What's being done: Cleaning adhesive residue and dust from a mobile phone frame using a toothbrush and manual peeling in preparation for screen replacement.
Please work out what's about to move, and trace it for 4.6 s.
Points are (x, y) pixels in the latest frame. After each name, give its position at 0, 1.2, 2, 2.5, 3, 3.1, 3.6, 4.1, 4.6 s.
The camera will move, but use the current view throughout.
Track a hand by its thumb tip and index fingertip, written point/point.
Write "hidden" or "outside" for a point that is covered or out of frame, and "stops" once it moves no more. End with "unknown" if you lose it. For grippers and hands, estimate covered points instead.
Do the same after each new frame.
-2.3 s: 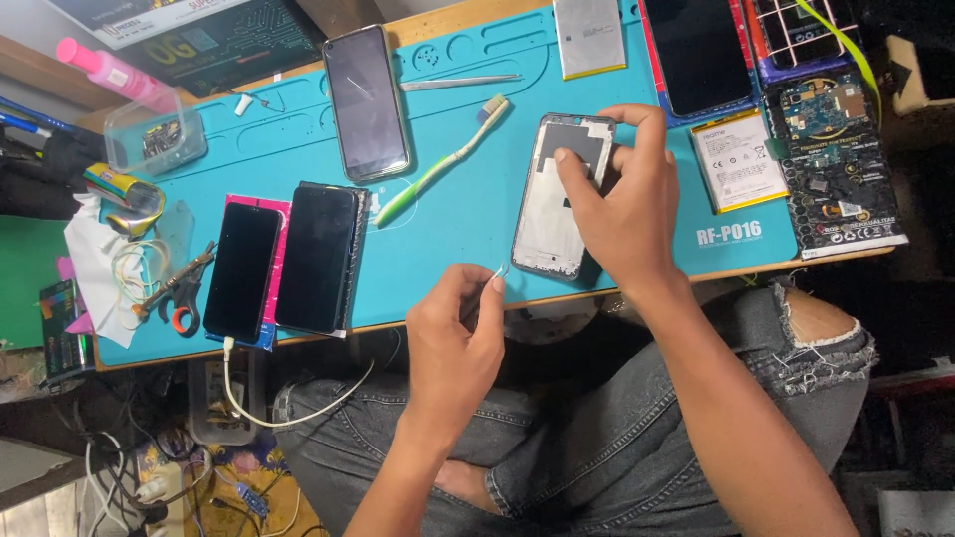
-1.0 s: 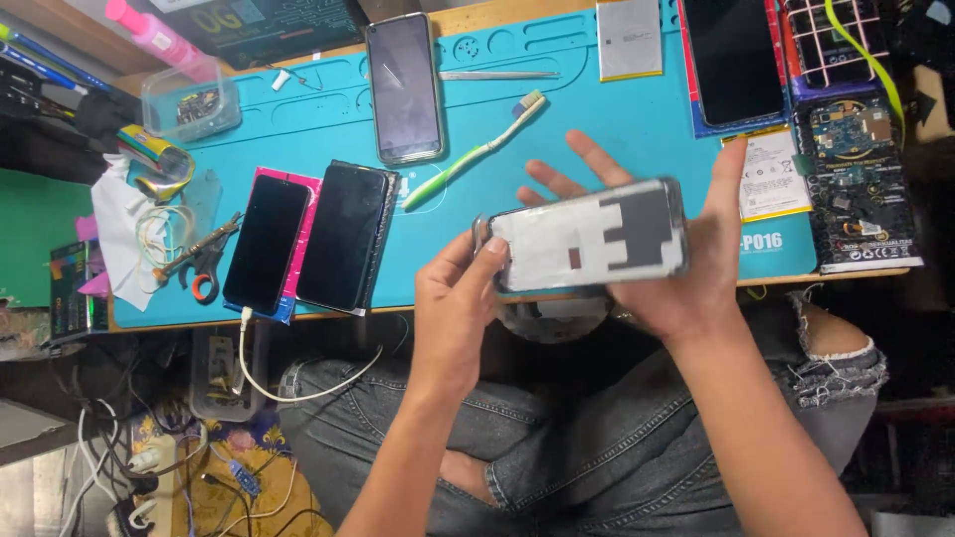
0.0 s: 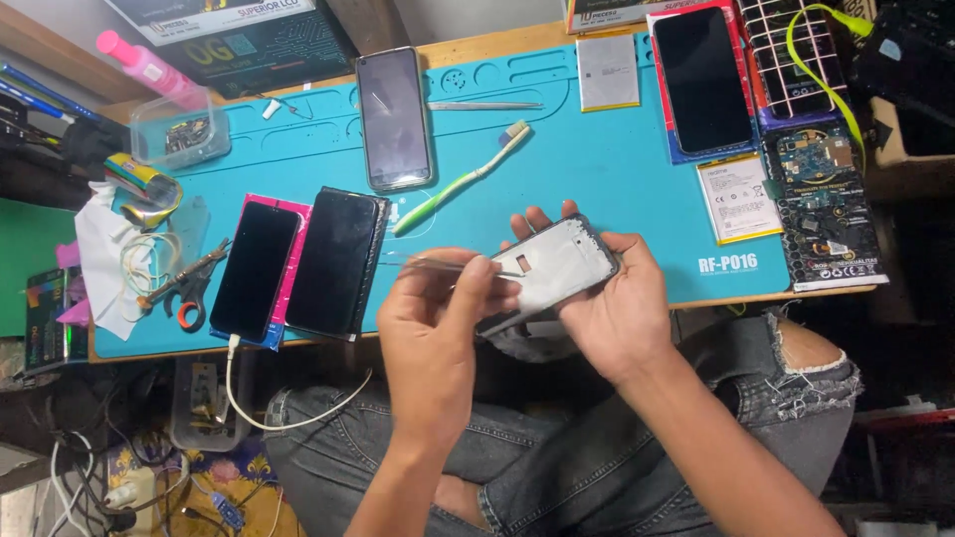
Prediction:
silver and black phone frame: (546, 268) (560, 294) (560, 301) (550, 287) (546, 282) (548, 280) (549, 277) (550, 284) (538, 307)
curved metal tweezers: (463, 268) (533, 253) (536, 265) (508, 236) (508, 226) (515, 220) (518, 236) (514, 252) (480, 241)
left hand: (482, 264)/(478, 262) (558, 244)/(563, 268) (554, 252)/(553, 287) (533, 226)/(539, 240) (532, 220)/(541, 233) (538, 215)/(546, 236) (536, 228)/(545, 247) (532, 238)/(534, 257) (513, 235)/(524, 266)
right hand: (595, 234)/(561, 207) (584, 229)/(530, 230) (576, 220)/(517, 238) (581, 220)/(518, 235) (579, 215)/(512, 218) (582, 214)/(515, 218) (571, 202)/(504, 214) (576, 207)/(523, 228) (557, 245)/(508, 237)

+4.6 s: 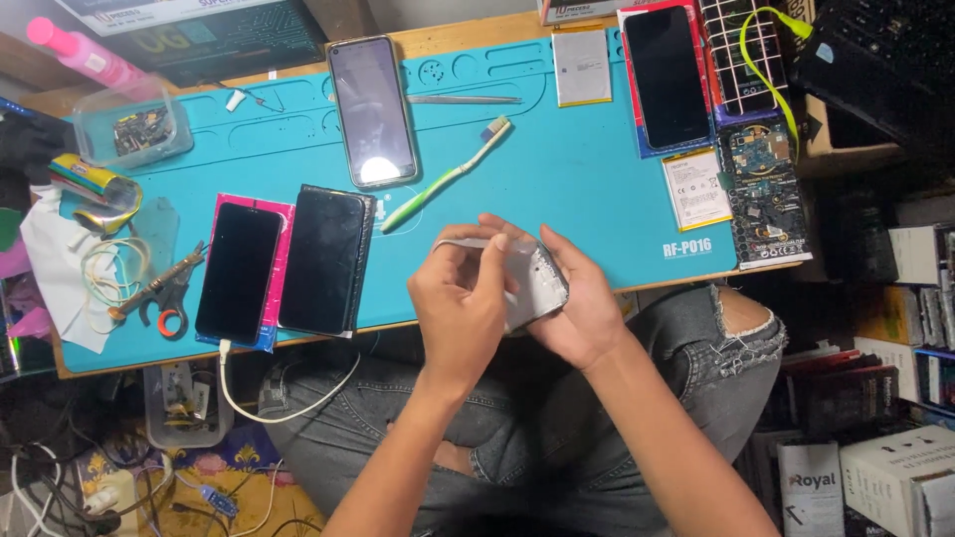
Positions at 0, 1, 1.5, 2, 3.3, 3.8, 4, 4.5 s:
curved metal tweezers: (480, 243) (495, 276) (464, 267) (488, 292) (498, 284) (491, 267) (473, 257) (499, 280)
left hand: (512, 237)/(522, 265) (522, 269)/(530, 291) (495, 269)/(504, 277) (493, 278)/(504, 284) (514, 286)/(523, 293) (521, 278)/(528, 294) (505, 264)/(514, 278) (509, 271)/(512, 286)
right hand: (539, 233)/(490, 225) (550, 222)/(480, 230) (558, 210)/(481, 216) (566, 207)/(488, 210) (570, 205)/(493, 211) (565, 210)/(494, 218) (561, 212)/(488, 221) (562, 220)/(498, 225)

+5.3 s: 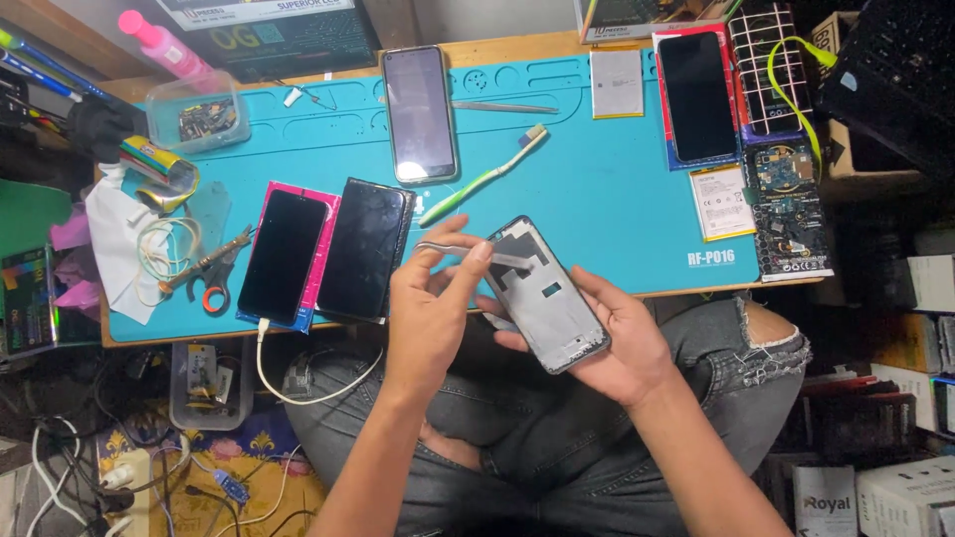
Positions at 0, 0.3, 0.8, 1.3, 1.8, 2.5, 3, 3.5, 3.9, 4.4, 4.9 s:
curved metal tweezers: (475, 254) (467, 255) (497, 249) (529, 286) (541, 294) (513, 272) (544, 298) (524, 280) (474, 243) (454, 252) (486, 260)
left hand: (488, 249)/(489, 248) (481, 249)/(488, 250) (505, 238)/(517, 254) (530, 268)/(542, 283) (540, 279)/(552, 294) (532, 277)/(543, 295) (548, 286)/(556, 313) (533, 278)/(546, 300) (471, 238)/(486, 246) (456, 244)/(469, 250) (493, 253)/(508, 269)
right hand: (566, 266)/(516, 258) (558, 263)/(521, 251) (551, 271)/(527, 250) (563, 268)/(539, 241) (567, 259)/(544, 230) (563, 266)/(538, 238) (564, 269)/(540, 239) (563, 272)/(538, 242) (546, 276)/(513, 244) (559, 279)/(525, 248) (566, 287)/(536, 254)

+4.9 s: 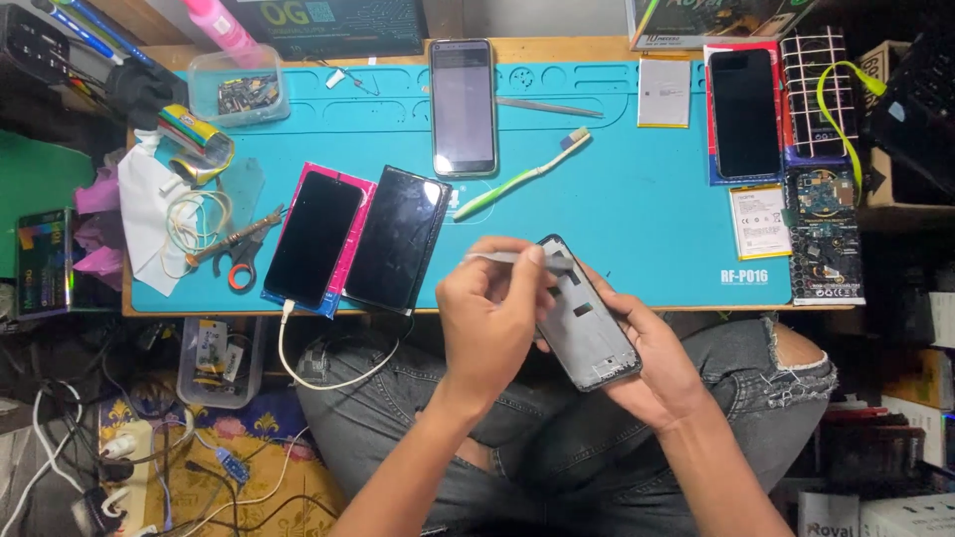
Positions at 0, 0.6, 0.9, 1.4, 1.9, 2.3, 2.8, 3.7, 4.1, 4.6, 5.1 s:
silver and black phone frame: (576, 313) (572, 289) (611, 272) (605, 269) (600, 274) (689, 268) (695, 279) (634, 280) (725, 251) (682, 267) (685, 261)
curved metal tweezers: (515, 258) (552, 298) (510, 295) (538, 303) (564, 313) (556, 222) (533, 227) stops
green and white toothbrush: (522, 176) (522, 176) (522, 176) (522, 176) (522, 176) (522, 176) (568, 176) (589, 320) (579, 323) (586, 303) (656, 361)
left hand: (536, 252)/(549, 269) (578, 299)/(590, 316) (534, 289)/(547, 297) (569, 305)/(575, 330) (571, 296)/(576, 311) (548, 234)/(537, 236) (544, 197)/(552, 185) (583, 351)/(600, 315) (583, 369)/(602, 328) (564, 334)/(590, 293) (618, 376)/(641, 336)
right hand: (597, 292)/(566, 256) (602, 278)/(574, 243) (641, 238)/(599, 216) (644, 258)/(586, 221) (641, 259)/(580, 227) (733, 257)/(685, 217) (760, 246)/(687, 219) (699, 239)/(621, 218) (808, 241)/(725, 194) (757, 240)/(677, 205) (754, 237)/(673, 209)

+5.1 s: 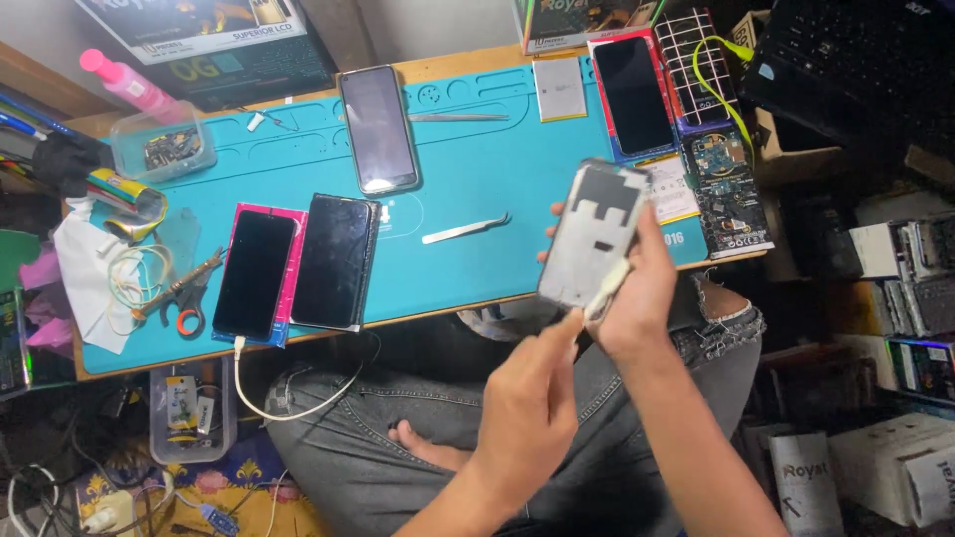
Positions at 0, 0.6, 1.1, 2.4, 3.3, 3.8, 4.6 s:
silver and black phone frame: (594, 236) (568, 264) (642, 220) (627, 278) (562, 272) (593, 270) (570, 298)
green and white toothbrush: (575, 328) (566, 261) (566, 350) (468, 184) stops
left hand: (547, 349)/(559, 308) (545, 296)/(555, 254) (539, 363)/(554, 325) (458, 194)/(463, 178) (645, 341)/(580, 247) (667, 399)/(610, 290) (519, 267)/(532, 249)
right hand: (644, 203)/(576, 191) (611, 225)/(556, 215) (710, 209)/(638, 172) (676, 241)/(609, 233) (596, 254)/(547, 238) (632, 245)/(571, 231) (604, 268)/(557, 251)

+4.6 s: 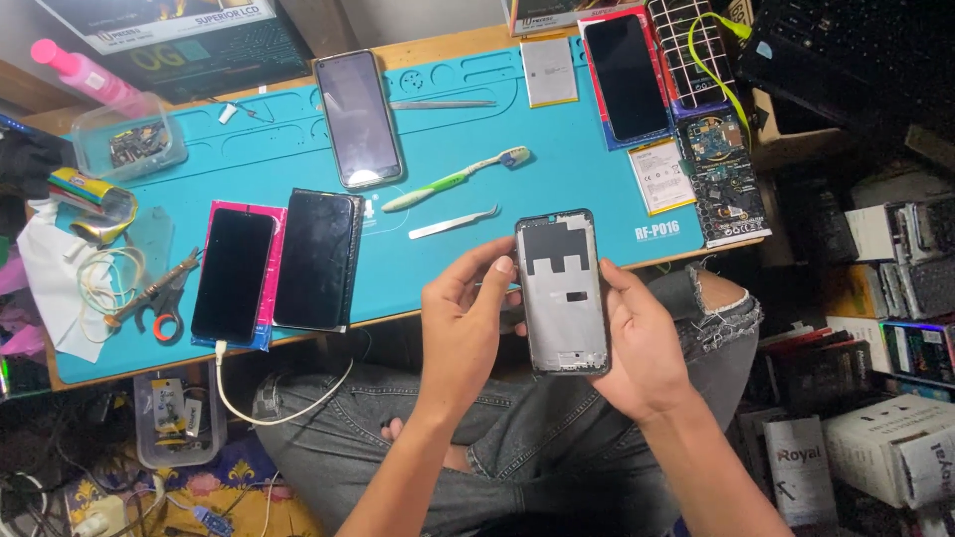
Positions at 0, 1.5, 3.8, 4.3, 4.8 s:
silver and black phone frame: (563, 292) (560, 301) outside outside outside
left hand: (508, 262)/(522, 242) (538, 256)/(536, 244) unknown
right hand: (597, 259)/(548, 243) (591, 274)/(541, 275) outside outside (946, 197)/outside

